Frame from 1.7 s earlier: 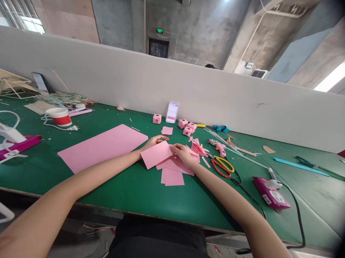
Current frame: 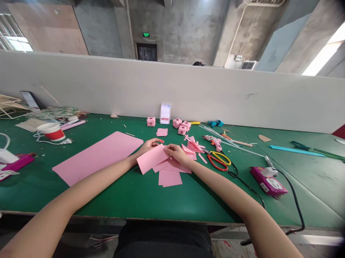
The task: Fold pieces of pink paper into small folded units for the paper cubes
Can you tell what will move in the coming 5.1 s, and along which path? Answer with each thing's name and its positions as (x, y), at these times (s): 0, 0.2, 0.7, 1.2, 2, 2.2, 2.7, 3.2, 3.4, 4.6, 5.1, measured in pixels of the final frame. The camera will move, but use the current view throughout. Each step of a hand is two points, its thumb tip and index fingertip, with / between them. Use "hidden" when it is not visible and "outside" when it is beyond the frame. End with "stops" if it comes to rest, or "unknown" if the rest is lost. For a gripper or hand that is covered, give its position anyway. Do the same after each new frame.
left hand: (163, 147)/(162, 142) (162, 147)/(162, 142) (163, 147)/(163, 142) (163, 146)/(162, 141) (163, 146)/(163, 142) (163, 146)/(164, 143) (160, 152)/(165, 144) (160, 153)/(163, 148) (159, 155)/(163, 150) (157, 157)/(161, 149) (161, 155)/(165, 150)

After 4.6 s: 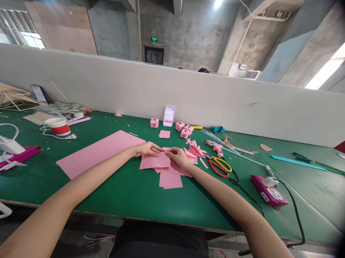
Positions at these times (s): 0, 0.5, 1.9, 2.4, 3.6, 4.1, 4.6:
left hand: (159, 158)/(163, 151) (164, 157)/(167, 152) (164, 155)/(167, 151) (165, 154)/(167, 150) (166, 152)/(166, 148) (166, 151)/(165, 146) (165, 149)/(165, 145)
right hand: (164, 152)/(166, 155) (164, 152)/(166, 155) (165, 150)/(170, 158) stops

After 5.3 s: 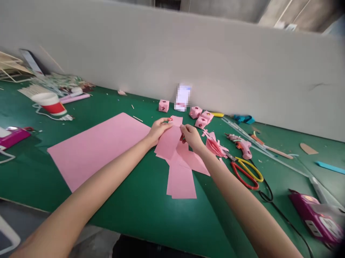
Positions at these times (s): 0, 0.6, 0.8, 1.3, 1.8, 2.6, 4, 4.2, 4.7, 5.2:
pink paper rectangle: (168, 142) (171, 148) (176, 144) (176, 143) (176, 140) (174, 141) stops
left hand: (175, 124)/(172, 121) (178, 128)/(177, 128) (179, 127)/(177, 127) (178, 128)/(175, 129) (177, 127)/(176, 130) (175, 125)/(174, 126) stops
right hand: (178, 124)/(182, 134) (184, 134)/(184, 143) (186, 132)/(186, 140) (185, 109)/(183, 109) (178, 102)/(180, 95) (178, 112)/(177, 113) unknown

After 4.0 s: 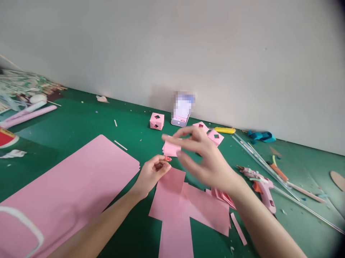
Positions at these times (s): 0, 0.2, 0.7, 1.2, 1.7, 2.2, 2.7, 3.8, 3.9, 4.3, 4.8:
pink paper rectangle: (168, 193) (168, 194) (167, 194) (166, 197) (168, 189) (171, 177) (170, 176) (172, 184) stops
left hand: (171, 164)/(169, 162) (171, 165)/(169, 162) (171, 165)/(169, 162) (173, 167)/(169, 159) (167, 158)/(170, 162) (174, 172)/(171, 156) (171, 169)/(166, 149) (172, 174)/(167, 153) stops

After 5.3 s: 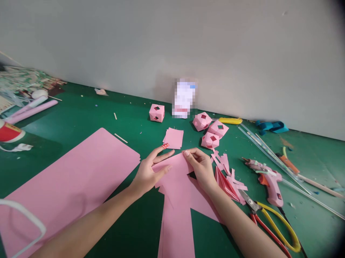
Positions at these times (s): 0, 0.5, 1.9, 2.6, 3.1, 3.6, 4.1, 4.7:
pink paper rectangle: (172, 173) (172, 174) (167, 176) (166, 175) (166, 178) (166, 178) (171, 166) (173, 170)
left hand: (172, 165)/(168, 146) (172, 166)/(168, 147) (171, 166)/(167, 154) (169, 165)/(167, 154) (169, 170)/(167, 154) (175, 169)/(172, 156) (176, 156)/(175, 147) (178, 160)/(177, 152)
right hand: (184, 151)/(184, 156) (184, 152)/(183, 155) (180, 155)/(183, 166) (177, 158)/(183, 169) (175, 160)/(182, 170) (173, 161)/(179, 169) (179, 159)/(180, 161) (183, 154)/(186, 167)

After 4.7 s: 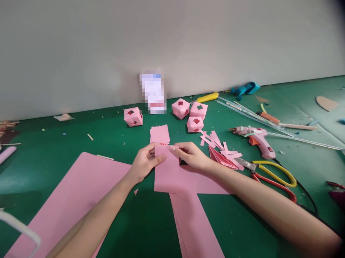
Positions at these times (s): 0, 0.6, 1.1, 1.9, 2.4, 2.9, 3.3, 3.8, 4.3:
pink paper rectangle: (167, 168) (167, 168) (166, 168) (166, 180) (154, 183) (161, 187) (160, 186) (157, 177) (165, 183)
left hand: (169, 156)/(166, 149) (169, 157)/(166, 148) (169, 158)/(165, 147) (167, 152)/(165, 147) (159, 149)/(156, 139) (168, 157)/(166, 149) (168, 157)/(164, 144) (160, 149)/(156, 139) (164, 156)/(162, 145)
right hand: (170, 148)/(179, 159) (172, 144)/(182, 157) (169, 151)/(173, 157) (169, 154)/(173, 160) (174, 159)/(174, 160) (171, 162)/(171, 165) (173, 165)/(180, 164) (174, 160)/(179, 162) (169, 159)/(175, 165)

